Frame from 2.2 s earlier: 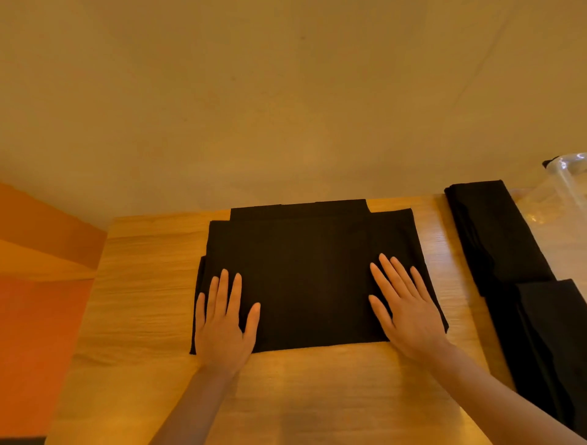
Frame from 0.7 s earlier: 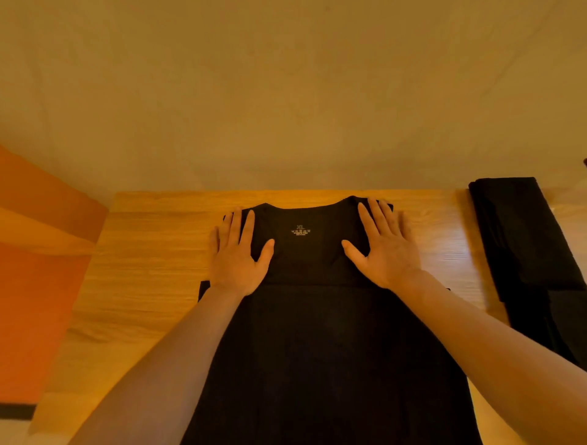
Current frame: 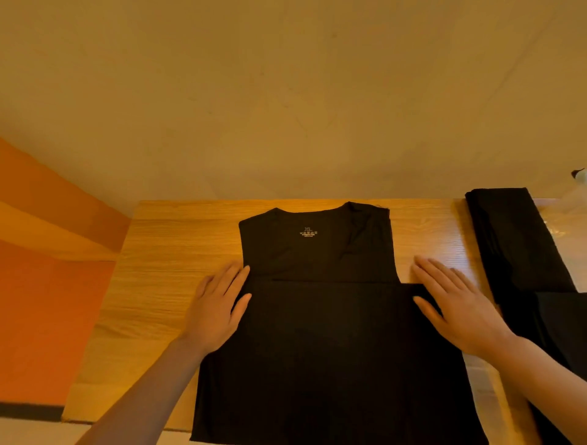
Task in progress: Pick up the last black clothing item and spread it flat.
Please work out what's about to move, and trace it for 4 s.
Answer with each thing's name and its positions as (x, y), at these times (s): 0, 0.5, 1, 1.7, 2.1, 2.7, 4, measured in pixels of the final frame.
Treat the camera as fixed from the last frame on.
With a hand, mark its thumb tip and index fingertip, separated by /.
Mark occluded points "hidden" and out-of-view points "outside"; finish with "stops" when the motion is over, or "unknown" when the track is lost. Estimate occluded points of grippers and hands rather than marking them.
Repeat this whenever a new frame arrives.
black sleeveless shirt: (326, 330) (328, 333) (330, 337) (327, 300) (321, 280) (327, 281) (327, 320)
left hand: (248, 292)/(245, 270) (230, 282)/(224, 273) (217, 281)/(216, 277) (192, 208)/(195, 207) (249, 229)/(233, 205) (277, 236)/(256, 210) (283, 348)/(269, 313)
right hand: (417, 298)/(415, 267) (435, 290)/(440, 274) (447, 300)/(446, 292) (457, 199)/(454, 198) (395, 232)/(400, 209) (383, 228)/(398, 204) (351, 347)/(361, 310)

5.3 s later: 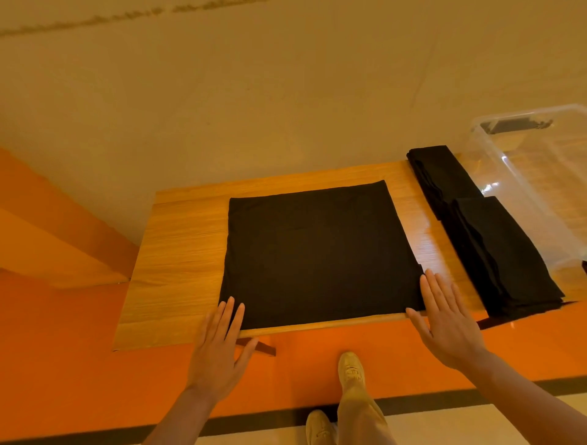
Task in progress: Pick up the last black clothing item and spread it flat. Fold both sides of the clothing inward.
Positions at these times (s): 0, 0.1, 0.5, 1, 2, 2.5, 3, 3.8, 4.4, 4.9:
black sleeveless shirt: (316, 255) (317, 259) (316, 261) (322, 266) (324, 225) (328, 200) (332, 187) (332, 188) (333, 200) (335, 203)
left hand: (255, 338)/(239, 308) (249, 345)/(238, 313) (224, 358)/(231, 331) (221, 334)/(224, 329) (233, 189)/(230, 197) (281, 165)/(279, 170) (338, 191)/(336, 184) (332, 196)/(342, 191) (323, 180)/(318, 182) (310, 185)/(314, 189)
right hand: (408, 307)/(425, 277) (410, 317)/(426, 283) (434, 326)/(411, 292) (439, 321)/(428, 304) (411, 183)/(411, 185) (377, 167)/(376, 167) (345, 194)/(342, 185) (338, 201)/(334, 191) (348, 204)/(345, 198) (350, 209)/(349, 194)

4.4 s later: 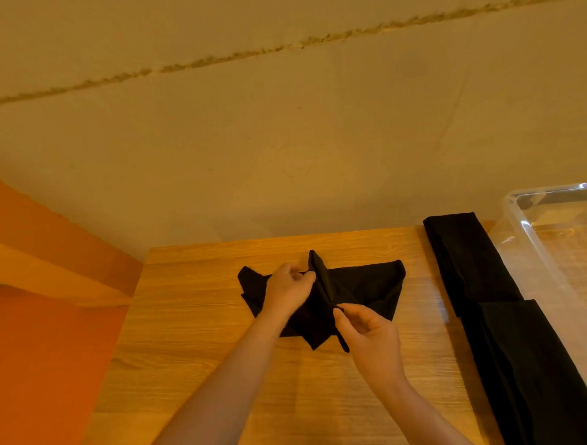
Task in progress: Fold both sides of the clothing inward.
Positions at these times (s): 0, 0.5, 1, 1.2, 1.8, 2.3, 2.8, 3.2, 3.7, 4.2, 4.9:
black sleeveless shirt: (323, 295) (329, 290) (325, 244) (318, 227) (272, 255) (270, 228) (278, 192) (297, 300) (296, 321) (297, 326) (297, 326)
left hand: (313, 269)/(309, 268) (305, 259)/(310, 261) (268, 202)/(276, 200) (242, 177)/(257, 175) (179, 167)/(186, 175) (200, 168)/(193, 174) (206, 205)/(201, 197) (252, 370)/(253, 372) (263, 404)/(260, 395) (293, 374)/(290, 338) (292, 407)/(286, 363)
right hand: (336, 315)/(333, 306) (337, 323)/(334, 311) (386, 255)/(384, 240) (395, 210)/(393, 196) (363, 159)/(357, 154) (341, 140)/(338, 140) (349, 165)/(344, 153) (367, 372)/(358, 362) (362, 398)/(358, 386) (318, 377)/(312, 342) (340, 402)/(348, 359)

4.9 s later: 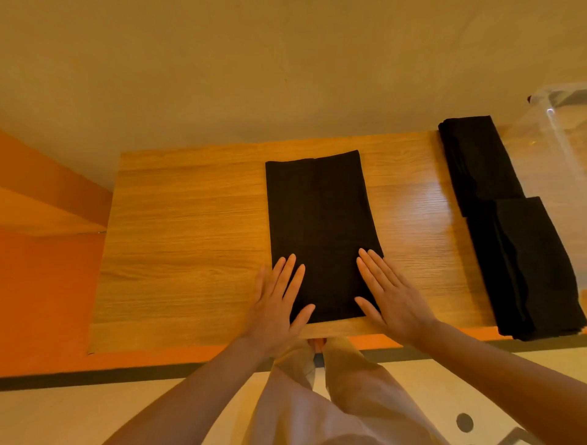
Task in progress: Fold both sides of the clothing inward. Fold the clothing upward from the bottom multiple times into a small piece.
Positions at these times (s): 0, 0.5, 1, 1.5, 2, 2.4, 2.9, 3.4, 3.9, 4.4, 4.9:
black sleeveless shirt: (321, 235) (321, 235) (321, 235) (321, 235) (321, 235) (324, 232) (327, 256) (335, 270) (331, 255) stops
left hand: (310, 301)/(300, 264) (318, 238)/(305, 211) (306, 241)/(277, 213) (306, 182)/(294, 155) (288, 198)/(276, 169) (305, 326)/(302, 285) (298, 344)/(300, 324) (284, 314)/(287, 305) (282, 264)/(279, 263) (283, 265)/(276, 258) (322, 303)/(311, 268)
right hand: (357, 293)/(361, 258) (323, 238)/(339, 202) (343, 232)/(357, 201) (325, 178)/(330, 153) (348, 191)/(353, 163) (361, 317)/(353, 282) (380, 331)/(368, 312) (394, 319)/(390, 311) (378, 256)/(380, 248) (377, 257)/(384, 244) (355, 293)/(365, 259)

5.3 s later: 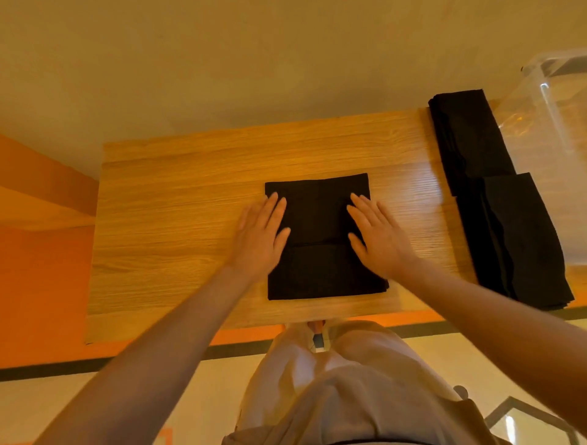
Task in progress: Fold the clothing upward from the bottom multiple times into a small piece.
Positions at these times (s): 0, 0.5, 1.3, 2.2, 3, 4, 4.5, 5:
black sleeveless shirt: (323, 237) (323, 240) (328, 265) (325, 270) (326, 286) (381, 221) (487, 125) (486, 139)
left hand: (287, 226)/(280, 198) (276, 192)/(277, 185) (268, 246)/(271, 239) (318, 277)/(309, 250) (291, 268)/(286, 257) (352, 176)/(354, 166) (481, 68)/(487, 56) (482, 105)/(489, 86)
right hand: (351, 230)/(350, 204) (352, 190)/(352, 179) (373, 234)/(368, 225) (331, 272)/(339, 240) (354, 267)/(360, 251) (425, 240)/(434, 232) (519, 153)/(525, 157) (516, 159)/(538, 156)

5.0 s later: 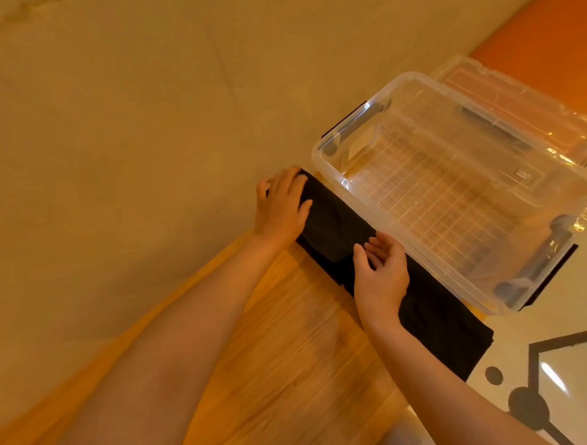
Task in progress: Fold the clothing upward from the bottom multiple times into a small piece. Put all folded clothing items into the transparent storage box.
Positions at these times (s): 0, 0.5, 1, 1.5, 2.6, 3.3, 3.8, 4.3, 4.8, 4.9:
black sleeveless shirt: (330, 225) (319, 216) stops
stack of folded black clothes: (435, 317) (435, 317) (435, 317) (415, 317) (322, 416) (328, 399) (328, 424) (321, 428) (306, 349) (315, 324)
left hand: (307, 199)/(302, 178) (321, 223)/(319, 196) (373, 304)/(379, 268) (382, 320)/(385, 283) outside/(280, 407) (283, 380)/(268, 379) (290, 403)/(280, 391) (279, 420)/(271, 412) (260, 332)/(230, 331) (266, 305)/(238, 305)
right hand: (360, 245)/(375, 229) (328, 257)/(344, 229) (380, 320)/(402, 282) (387, 350)/(405, 302) outside/(328, 398) (357, 380)/(379, 367) (352, 399)/(362, 362) (342, 386)/(350, 345) (320, 316)/(331, 269) (331, 289)/(343, 247)

